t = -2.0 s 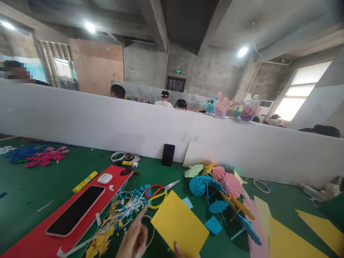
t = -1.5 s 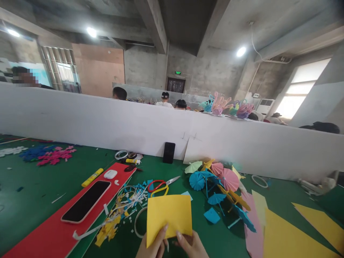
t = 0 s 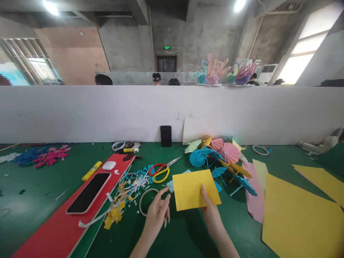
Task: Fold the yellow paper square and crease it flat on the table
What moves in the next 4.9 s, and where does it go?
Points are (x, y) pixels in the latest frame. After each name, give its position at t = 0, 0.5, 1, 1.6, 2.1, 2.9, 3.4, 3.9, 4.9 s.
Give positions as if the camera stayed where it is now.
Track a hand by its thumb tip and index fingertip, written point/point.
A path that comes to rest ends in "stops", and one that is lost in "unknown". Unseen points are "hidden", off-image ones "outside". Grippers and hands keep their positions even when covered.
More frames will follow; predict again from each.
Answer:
folded yellow paper square: (196, 189) (191, 196) (191, 198) (187, 210) (180, 205) (186, 207) (191, 205) (185, 191) (192, 186)
left hand: (172, 198)/(173, 196) (162, 214)/(164, 217) unknown
right hand: (202, 188)/(199, 181) (199, 189)/(194, 185) (198, 190)/(197, 185) (191, 195)/(188, 194) (192, 197)/(192, 184) (192, 201)/(184, 191) (200, 195)/(184, 193) unknown

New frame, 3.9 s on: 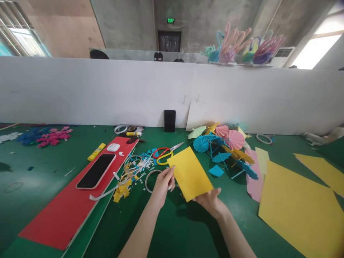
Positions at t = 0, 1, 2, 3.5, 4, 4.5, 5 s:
folded yellow paper square: (190, 173) (197, 170) (189, 168) (193, 176) (194, 178) (194, 180) (196, 178)
left hand: (177, 169)/(175, 178) (184, 176)/(184, 184) (181, 173)/(177, 185) (174, 170)/(177, 166) (175, 170)/(177, 167) (175, 170)/(177, 172) (180, 172)/(180, 174)

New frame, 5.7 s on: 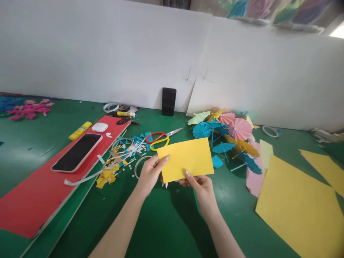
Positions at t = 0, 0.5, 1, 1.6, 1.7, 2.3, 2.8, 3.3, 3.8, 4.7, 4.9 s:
folded yellow paper square: (186, 159) (188, 157) (166, 145) (189, 150) (195, 150) (192, 153) (185, 157) (184, 151) (188, 155) (184, 153) (188, 159)
left hand: (170, 158)/(171, 158) (180, 167)/(176, 171) (165, 158)/(161, 165) (159, 150)/(167, 151) (172, 157)/(175, 155) (163, 157)/(168, 155) (173, 160)/(169, 173) (178, 161)/(173, 179) (182, 167)/(174, 185) (178, 163)/(171, 178) (180, 166)/(171, 180)
right hand: (185, 172)/(181, 175) (191, 169)/(185, 172) (227, 160)/(215, 157) (195, 165)/(187, 178) (196, 165)/(188, 178) (189, 171)/(190, 189) (189, 173)/(189, 183) (188, 171)/(182, 167) (193, 167)/(187, 167) (208, 167)/(192, 169) (211, 184)/(185, 177)

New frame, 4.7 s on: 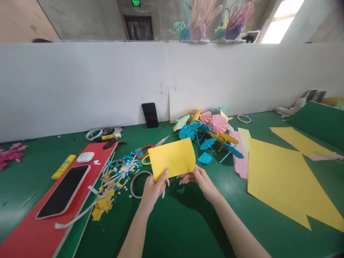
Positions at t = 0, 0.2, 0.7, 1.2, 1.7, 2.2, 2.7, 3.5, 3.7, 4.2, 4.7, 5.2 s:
folded yellow paper square: (173, 159) (176, 163) (175, 158) (170, 164) (181, 174) (171, 169) (183, 189) (193, 223) (193, 222) (195, 225) stops
left hand: (169, 170)/(167, 187) (171, 172)/(167, 188) (162, 166)/(164, 173) (157, 167)/(155, 177) (173, 176)/(167, 175) (153, 165)/(154, 163) (165, 191)/(151, 179) (173, 207)/(160, 191) (167, 204)/(152, 193) (169, 205)/(155, 195) (163, 232)/(149, 210) (178, 230)/(173, 211)
right hand: (195, 165)/(183, 172) (197, 179)/(178, 181) (188, 169)/(181, 173) (188, 165)/(187, 166) (199, 158)/(186, 159) (193, 165)/(186, 159) (199, 178)/(192, 164) (191, 225)/(183, 198) (191, 226)/(183, 198) (192, 230)/(185, 198) (194, 220)/(186, 194) (196, 225)/(188, 196)

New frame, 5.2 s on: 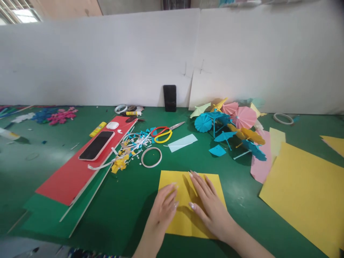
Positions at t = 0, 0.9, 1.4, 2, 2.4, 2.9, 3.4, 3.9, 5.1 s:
folded yellow paper square: (189, 204) (195, 205) (195, 207) (196, 205) (197, 201) stops
left hand: (172, 199)/(172, 185) (185, 210)/(178, 188) (179, 217)/(177, 195) (182, 195)/(189, 182) (175, 174)/(173, 175) (175, 178)/(171, 179) (178, 200)/(174, 201) (178, 222)/(173, 222) (176, 183)/(171, 184)
right hand: (190, 203)/(189, 177) (189, 202)/(187, 178) (202, 190)/(197, 171) (198, 190)/(194, 173) (197, 195)/(182, 180) (184, 200)/(182, 175) (181, 220)/(183, 176) (182, 225)/(180, 180) unknown

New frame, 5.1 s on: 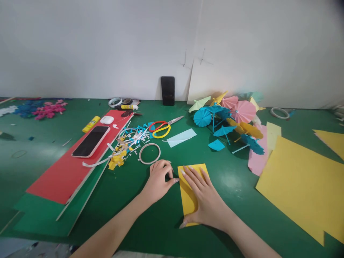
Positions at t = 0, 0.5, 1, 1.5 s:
left hand: (176, 178)/(171, 180) (175, 165)/(170, 168) (176, 171)/(172, 174) (178, 193)/(174, 195)

